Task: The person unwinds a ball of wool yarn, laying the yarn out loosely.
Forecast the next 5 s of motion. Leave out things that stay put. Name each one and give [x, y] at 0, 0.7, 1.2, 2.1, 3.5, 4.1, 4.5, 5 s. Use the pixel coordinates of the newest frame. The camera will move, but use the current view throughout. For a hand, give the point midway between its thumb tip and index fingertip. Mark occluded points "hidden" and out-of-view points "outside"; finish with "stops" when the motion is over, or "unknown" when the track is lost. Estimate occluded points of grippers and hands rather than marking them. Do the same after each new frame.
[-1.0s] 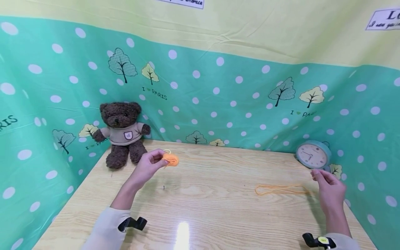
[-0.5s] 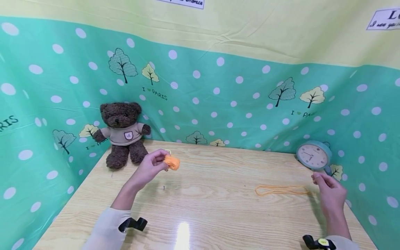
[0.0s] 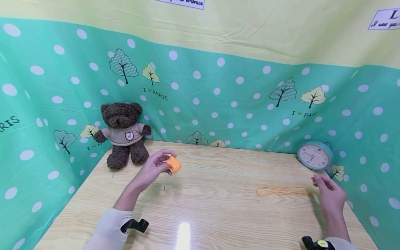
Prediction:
right hand: [316, 175] [317, 176] [324, 176] [321, 184] [239, 159] [188, 173] [182, 178] [191, 175]

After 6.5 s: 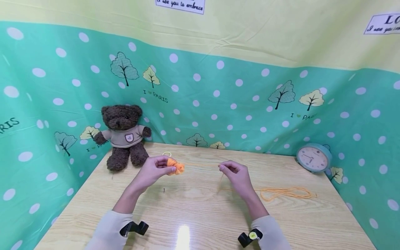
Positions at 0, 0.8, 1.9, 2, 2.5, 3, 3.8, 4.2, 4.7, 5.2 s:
orange wool yarn ball: [175, 167] [174, 168] [169, 166] [169, 166] [165, 163] [165, 162] [166, 162] [165, 162] stops
left hand: [173, 168] [172, 170] [167, 165] [167, 165] [166, 164] [166, 163] stops
right hand: [217, 167] [219, 165] [251, 162] [256, 162] [275, 163] [292, 165] [308, 168] [317, 174] [321, 183] [316, 186]

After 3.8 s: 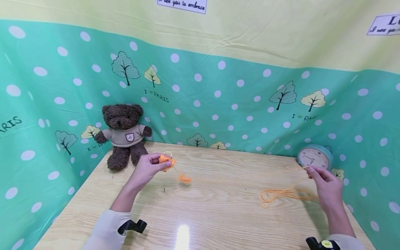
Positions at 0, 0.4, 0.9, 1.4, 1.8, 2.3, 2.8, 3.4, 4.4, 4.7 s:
right hand: [309, 169] [318, 175] [322, 184] [317, 187] [317, 183] [253, 166] [209, 172] [195, 182] [207, 175] [219, 173]

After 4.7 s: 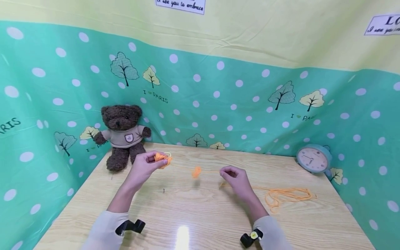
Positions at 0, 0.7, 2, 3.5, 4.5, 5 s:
orange wool yarn ball: [162, 160] [158, 158] [157, 157] stops
left hand: [164, 160] [160, 157] [158, 156] stops
right hand: [218, 173] [246, 169] [294, 168] [326, 184] [316, 191] [311, 185]

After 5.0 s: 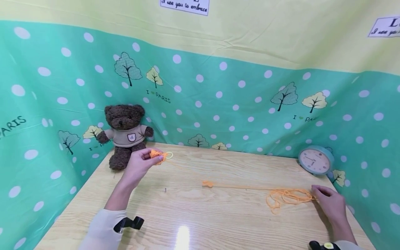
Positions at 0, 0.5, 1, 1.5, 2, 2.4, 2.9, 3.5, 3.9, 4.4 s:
right hand: [313, 186] [276, 169] [232, 175] [221, 183] [220, 186] [232, 179] [251, 174] [271, 170] [286, 168] [306, 171]

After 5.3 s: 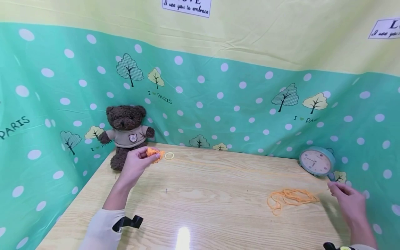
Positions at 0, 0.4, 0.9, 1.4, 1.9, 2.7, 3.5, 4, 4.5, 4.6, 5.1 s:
orange wool yarn ball: [155, 154] [155, 154] [157, 155] [159, 155] [161, 157] [163, 158] [165, 159] [167, 160] stops
left hand: [156, 153] [156, 154] [158, 154] [160, 156] [162, 157] [164, 157] [166, 159] [169, 162] [168, 161] [168, 161] [169, 164]
right hand: [328, 183] [327, 191] [320, 194] [308, 178] [253, 161] [204, 160] [185, 173] [206, 164] [224, 159] [227, 158] [233, 158]

